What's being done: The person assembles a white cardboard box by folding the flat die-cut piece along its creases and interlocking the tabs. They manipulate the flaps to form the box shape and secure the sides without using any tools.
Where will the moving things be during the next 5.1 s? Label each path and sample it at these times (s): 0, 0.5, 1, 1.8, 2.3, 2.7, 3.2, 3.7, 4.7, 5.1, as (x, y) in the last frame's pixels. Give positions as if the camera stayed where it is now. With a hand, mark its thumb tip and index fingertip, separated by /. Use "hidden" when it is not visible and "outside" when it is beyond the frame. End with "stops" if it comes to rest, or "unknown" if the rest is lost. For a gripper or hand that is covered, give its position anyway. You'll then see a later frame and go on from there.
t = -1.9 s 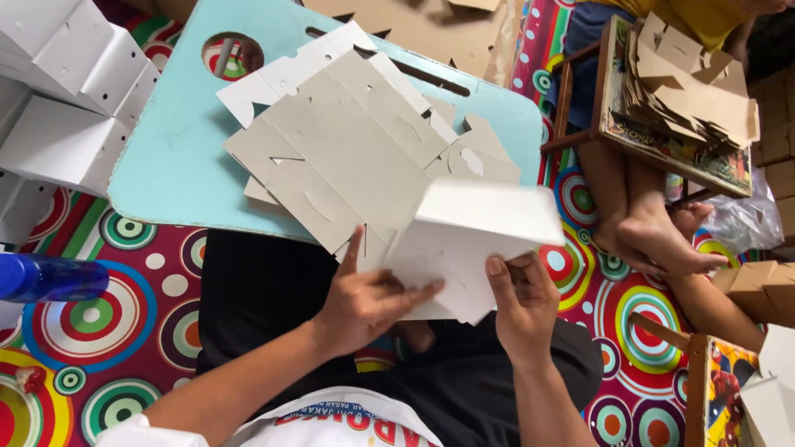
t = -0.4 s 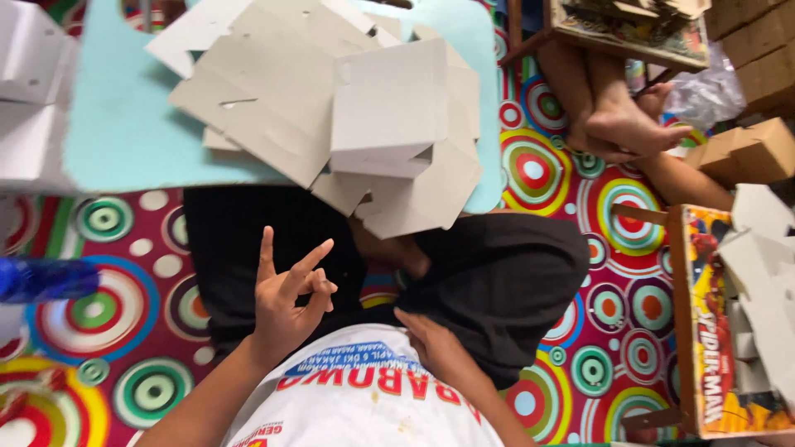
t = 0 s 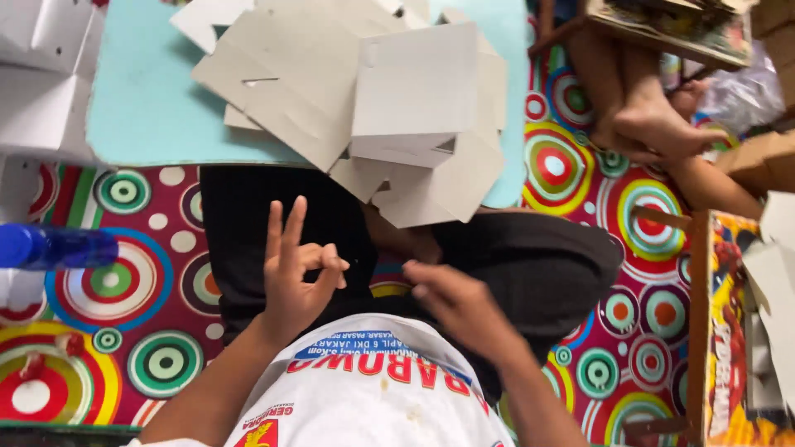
white folded cardboard box: (412, 93) (412, 93) (432, 127) (457, 138) (446, 131) (448, 143) (455, 140) (446, 144) (418, 110) (413, 116)
left hand: (335, 250)/(301, 198) (365, 190)/(340, 134) (374, 161)/(352, 106) (392, 156)/(389, 109) (385, 156)/(383, 109) (388, 158)/(384, 112) (391, 149)/(391, 104) (382, 145)/(396, 99) (393, 141)/(392, 92) (383, 141)/(387, 91)
right hand: (417, 292)/(405, 274) (463, 72)/outside (453, 114)/(441, 75) (482, 137)/(474, 107) (486, 99)/(477, 78) (471, 133)/(471, 130) (487, 145)/(484, 91) (473, 187)/(463, 157) (431, 148)/(404, 140) (442, 142)/(419, 134)

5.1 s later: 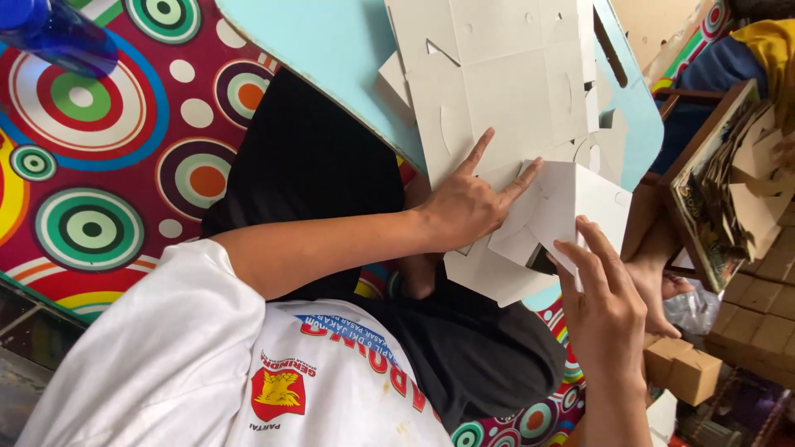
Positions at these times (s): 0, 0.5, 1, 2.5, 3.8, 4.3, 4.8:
white folded cardboard box: (562, 220) (556, 220) (555, 229) (556, 248) stops
left hand: (495, 198)/(542, 165) (493, 195)/(541, 168) (489, 198)/(540, 168) (468, 367)/(506, 380) (450, 434)/(491, 374) outside/(484, 386) (435, 439)/(462, 416)
right hand: (568, 263)/(561, 246) (549, 272)/(540, 246) (536, 287)/(562, 241) outside outside outside/(410, 432) (405, 414)/(428, 409)

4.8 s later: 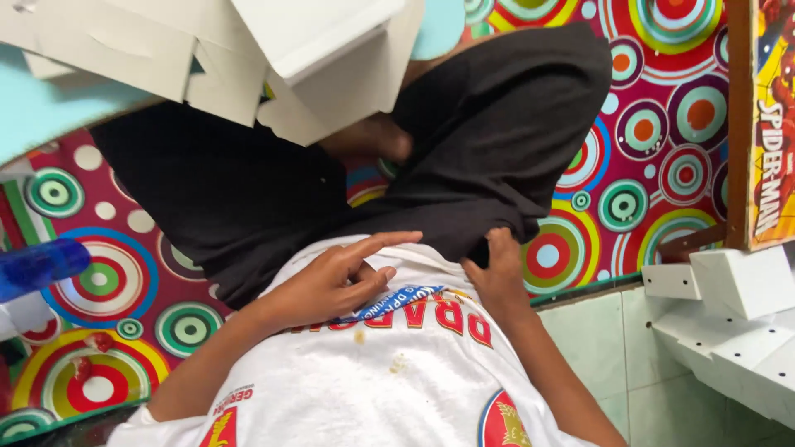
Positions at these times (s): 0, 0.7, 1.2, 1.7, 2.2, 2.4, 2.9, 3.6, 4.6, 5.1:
white folded cardboard box: (320, 31) (320, 31) (320, 31) (320, 31) (320, 31) (320, 31) (320, 31) (320, 31) (320, 31) outside
brown and white Milkita snack packet: hidden hidden (780, 303) (313, 177) (2, 130) (0, 124) stops
left hand: (386, 272)/(413, 228) (375, 265)/(404, 245) (371, 268)/(397, 256) (423, 195)/(430, 188) (355, 208)/(370, 198) (357, 203)/(372, 191) (369, 186)/(383, 170) (391, 166)/(405, 159) (379, 162)/(383, 171) (331, 151)/(342, 152)
right hand: (463, 255)/(481, 233) (473, 241)/(479, 243) (721, 341)/(714, 329) (362, 224)/(351, 208) (32, 171)/outside (90, 223)/(21, 191) (330, 200)/(310, 187) (429, 157)/(425, 163) (452, 46)/outside (339, 2)/outside

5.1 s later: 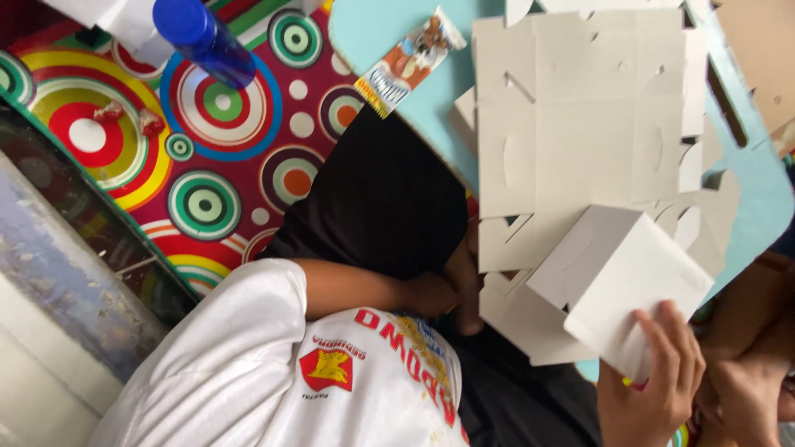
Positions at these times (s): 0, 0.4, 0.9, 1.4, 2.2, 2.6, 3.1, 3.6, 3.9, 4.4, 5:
white folded cardboard box: (619, 286) (623, 271) (631, 252) (623, 252) (629, 243) (754, 392) (458, 386) (449, 438) outside outside outside
left hand: (468, 307)/(464, 307) (447, 308)/(439, 314) (442, 310)/(436, 317) (430, 321)/(432, 318) (461, 332)/(439, 324) (432, 325)/(439, 305) (421, 331)/(424, 325) (420, 364)/(462, 354) (408, 397)/(406, 395) (421, 445)/(461, 442) (404, 379)/(425, 385)
right hand: (622, 334)/(645, 317) (563, 341)/(641, 298) (593, 314)/(656, 226) (615, 303)/(666, 211) (566, 274)/(621, 231) outside (527, 345)/(520, 332) (525, 419)/(529, 402) outside outside outside

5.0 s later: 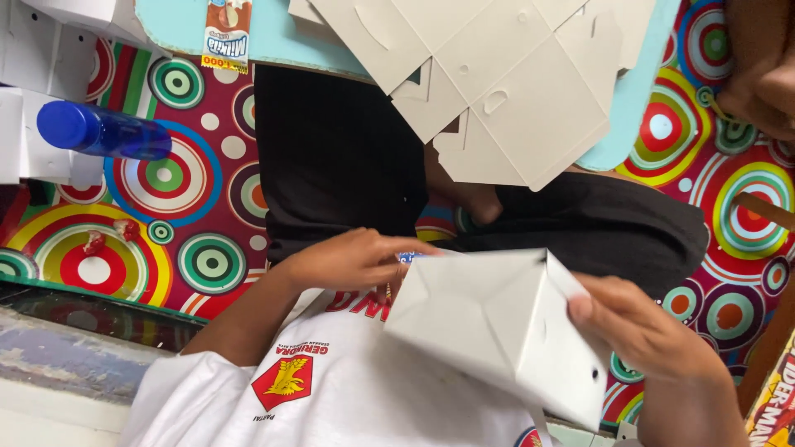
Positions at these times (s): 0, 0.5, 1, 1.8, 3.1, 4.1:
white folded cardboard box: (503, 329) (380, 220) (340, 219) (363, 244) (369, 240) (383, 238)
left hand: (410, 265)/(437, 261) (290, 201)/(308, 174) (278, 212)/(300, 184) (316, 204)/(346, 182) (322, 211)/(355, 179) (334, 216)/(359, 188)
right hand: (573, 302)/(536, 310) (418, 212)/(403, 201) (368, 182)/(348, 151) (391, 225)/(376, 200) (402, 225)/(392, 192) (417, 240)/(413, 201)

